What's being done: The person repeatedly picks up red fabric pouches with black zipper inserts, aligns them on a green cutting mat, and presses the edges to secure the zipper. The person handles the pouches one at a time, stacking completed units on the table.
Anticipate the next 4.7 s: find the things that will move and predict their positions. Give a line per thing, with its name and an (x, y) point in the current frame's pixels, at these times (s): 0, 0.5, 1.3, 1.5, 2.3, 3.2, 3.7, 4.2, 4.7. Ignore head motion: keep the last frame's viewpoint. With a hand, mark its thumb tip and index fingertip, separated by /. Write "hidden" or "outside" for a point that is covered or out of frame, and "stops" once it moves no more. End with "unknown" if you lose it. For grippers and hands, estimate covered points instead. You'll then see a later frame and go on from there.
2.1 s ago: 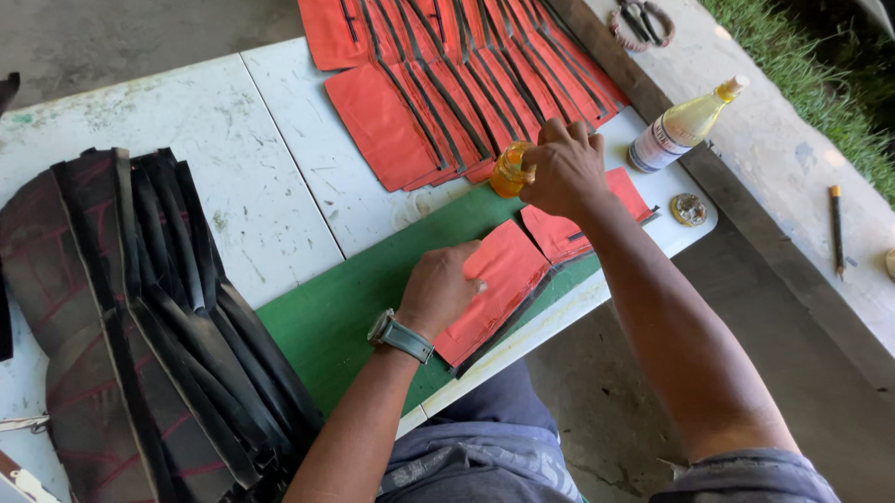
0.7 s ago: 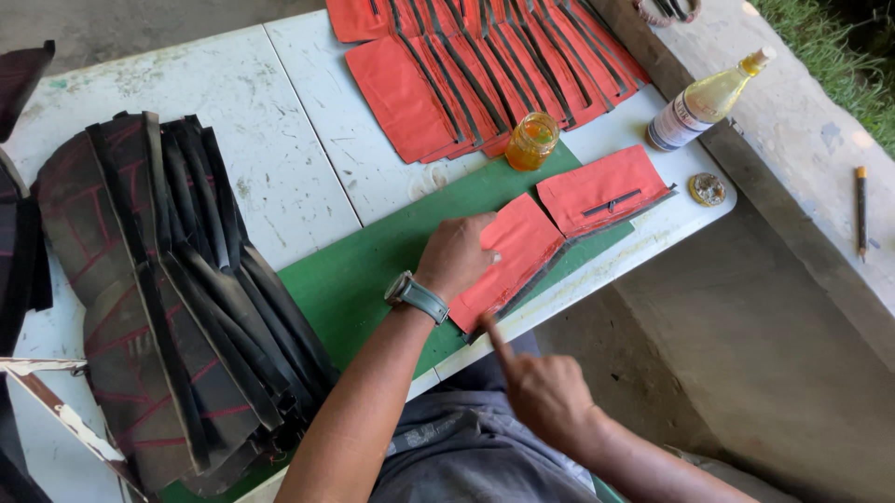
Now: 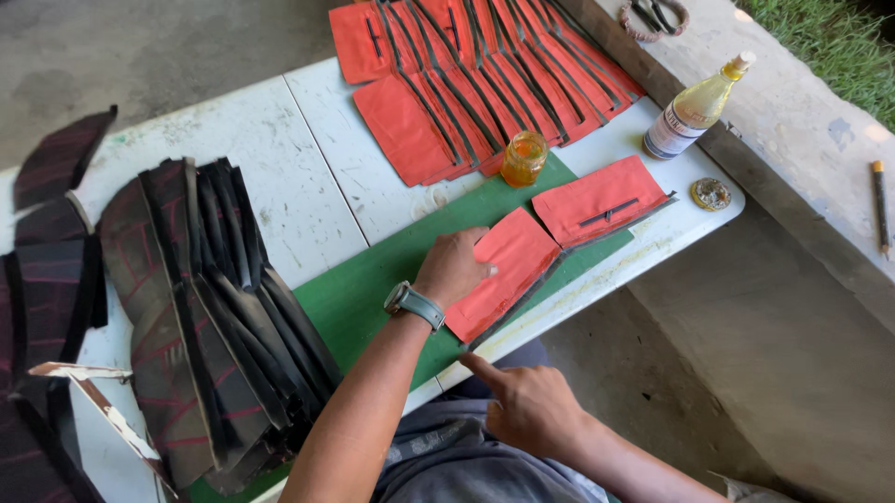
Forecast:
red and black zippered fabric pouch: (548, 235) (421, 179) (354, 94) (364, 101) (368, 91) stops
red and black zippered fabric pouch: (157, 314) (157, 314) (157, 314) (157, 314) (182, 304) (34, 1) (467, 136) (483, 276) (490, 257)
left hand: (495, 268)/(482, 231) (377, 136)/(380, 102) (354, 126)/(339, 119) (367, 134)/(349, 129) (170, 215)/(144, 213) outside (424, 178)/(390, 148) (567, 335)/(565, 283) (527, 318)/(522, 264)
right hand: (501, 401)/(469, 348) (659, 296)/(712, 245) (654, 291)/(697, 252) (640, 291)/(681, 254) (556, 306)/(577, 255) (500, 321)/(545, 214) (655, 214)/(658, 168) (558, 192)/(568, 133) (524, 188)/(517, 151)

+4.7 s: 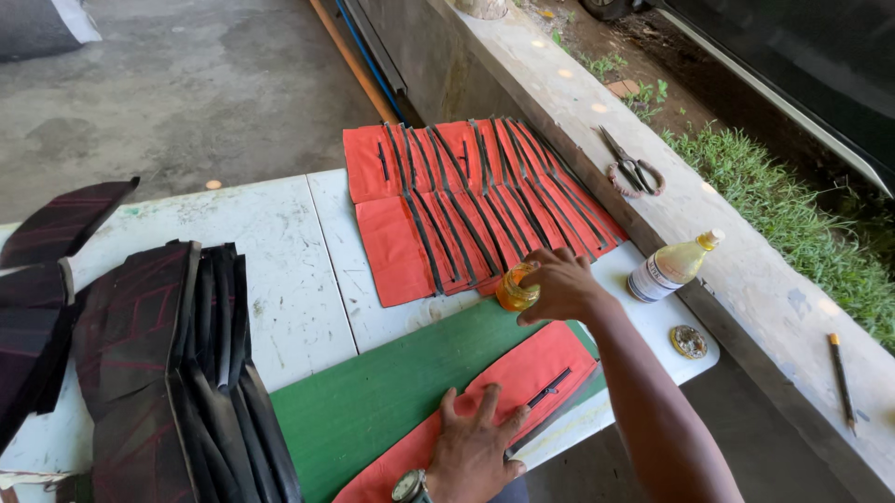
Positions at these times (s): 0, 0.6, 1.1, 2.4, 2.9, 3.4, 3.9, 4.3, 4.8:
red and black zippered fabric pouch: (489, 398) (480, 398) (500, 398) (498, 399) (520, 394) (533, 379) (550, 377) stops
left hand: (523, 470)/(520, 406) (537, 433)/(543, 396) (529, 442)/(542, 409) (504, 429)/(505, 395) (535, 430)/(534, 397) (538, 442)/(547, 404) (530, 435)/(554, 410) (527, 421)/(530, 399) (510, 420)/(500, 358)
right hand: (527, 327)/(522, 288) (652, 420)/(640, 334) (640, 442)/(626, 373) outside/(516, 444) (553, 325)/(533, 283) (551, 324)/(531, 290) (610, 496)/(593, 396) outside/(555, 405) outside/(491, 470)

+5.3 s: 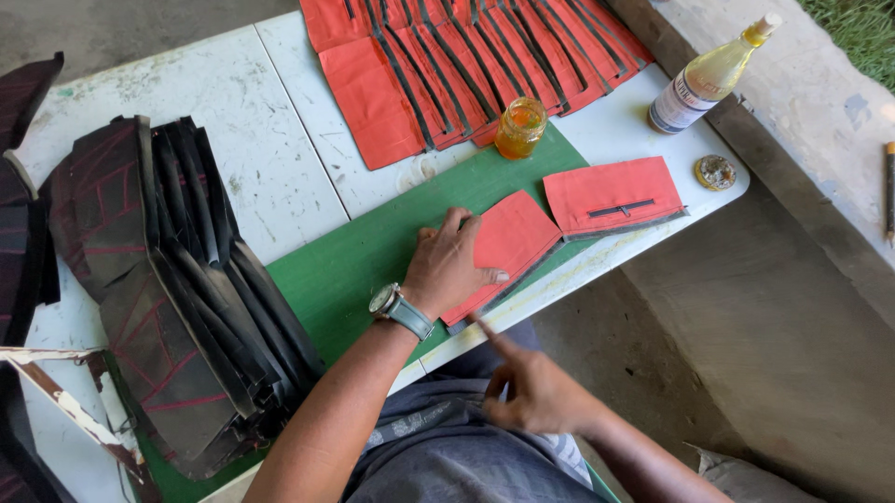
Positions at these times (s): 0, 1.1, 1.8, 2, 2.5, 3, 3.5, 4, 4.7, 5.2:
red and black zippered fabric pouch: (543, 231) (540, 230) (470, 255) (472, 256) (481, 250) stops
left hand: (506, 281)/(479, 220) (502, 260)/(479, 216) (431, 296)/(419, 244) (433, 295)/(425, 236) (441, 290)/(433, 236) stops
right hand: (497, 408)/(484, 313) (489, 378)/(464, 347) (532, 174)/(514, 136) (559, 167)/(534, 131) (612, 257)/(609, 187) (598, 277)/(584, 199) (545, 326)/(518, 252) (587, 271)/(567, 210) (574, 295)/(543, 226) (541, 308)/(512, 252)

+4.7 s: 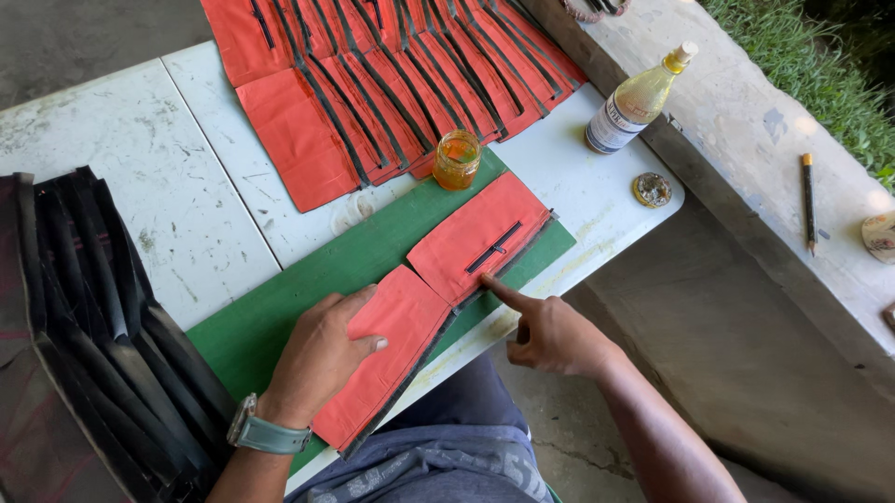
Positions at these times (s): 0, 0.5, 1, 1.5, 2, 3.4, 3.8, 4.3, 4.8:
red and black zippered fabric pouch: (425, 295) (417, 295) (463, 258) (474, 255) (474, 261) (472, 261) (472, 262) (469, 262) (477, 256)
left hand: (381, 344)/(369, 286) (381, 342)/(369, 286) (430, 286)/(426, 236) (420, 310)/(425, 232) (412, 315)/(422, 254) (414, 312)/(422, 254) stops
right hand: (524, 339)/(488, 266) (492, 353)/(459, 295) (486, 200)/(460, 155) (519, 212)/(498, 182) (511, 355)/(502, 266) (527, 327)/(506, 257) (493, 382)/(466, 288) (490, 391)/(458, 304) (466, 412)/(430, 338)

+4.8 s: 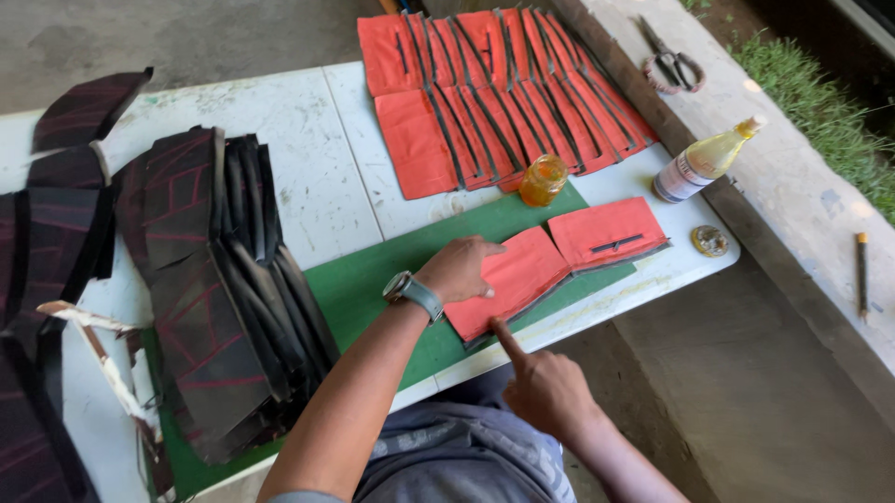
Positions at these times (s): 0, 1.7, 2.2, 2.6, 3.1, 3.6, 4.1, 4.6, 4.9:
red and black zippered fabric pouch: (551, 256) (373, 1) (399, 118) (410, 123) (397, 120) (410, 112) stops
red and black zippered fabric pouch: (182, 272) (182, 272) (182, 272) (182, 272) (182, 272) (214, 273) (191, 174) (449, 153) (497, 279)
left hand: (490, 297)/(501, 249) outside (401, 166)/(378, 147) (416, 169)/(386, 150) (434, 187)/(376, 154) (256, 215)/(188, 171) (159, 180)/(152, 184) (411, 152)/(418, 171) (470, 301)/(458, 288)

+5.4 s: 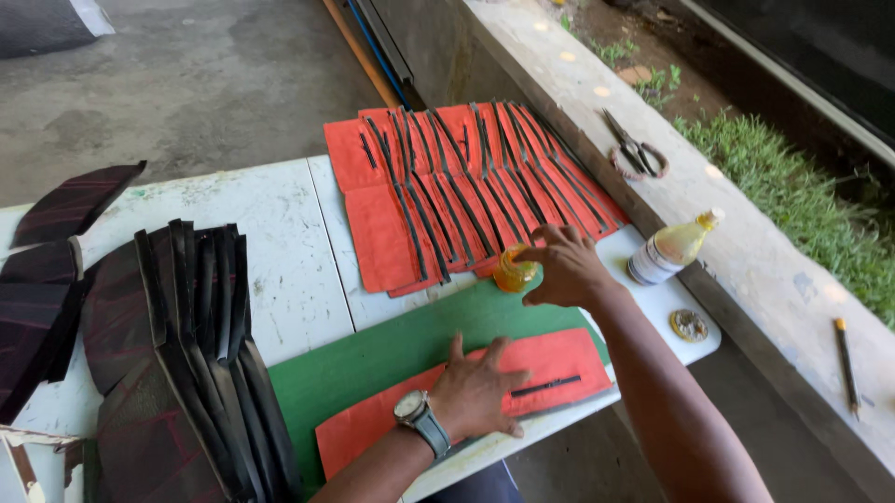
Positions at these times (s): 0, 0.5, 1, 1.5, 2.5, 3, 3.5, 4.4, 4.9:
red and black zippered fabric pouch: (461, 391) (459, 384) (477, 382) (477, 382) (467, 363) (471, 363) (478, 379) stops
small glass jar of amber glue: (515, 270) (534, 266) (541, 268) (521, 263) stops
left hand: (521, 440)/(528, 375) (524, 405)/(507, 342) (544, 298)/(529, 242) (528, 289)/(517, 257) (545, 390)/(562, 364) (547, 391)/(563, 363) (503, 389)/(503, 353) (497, 425)/(506, 372) (498, 428)/(506, 368)
right hand: (531, 307)/(518, 259) (535, 293)/(523, 252) (538, 285)/(533, 252) (558, 283)/(521, 267) (639, 401)/(635, 321) (609, 413)/(599, 340) (569, 446)/(552, 370) (532, 466)/(547, 369) (557, 449)/(547, 378)

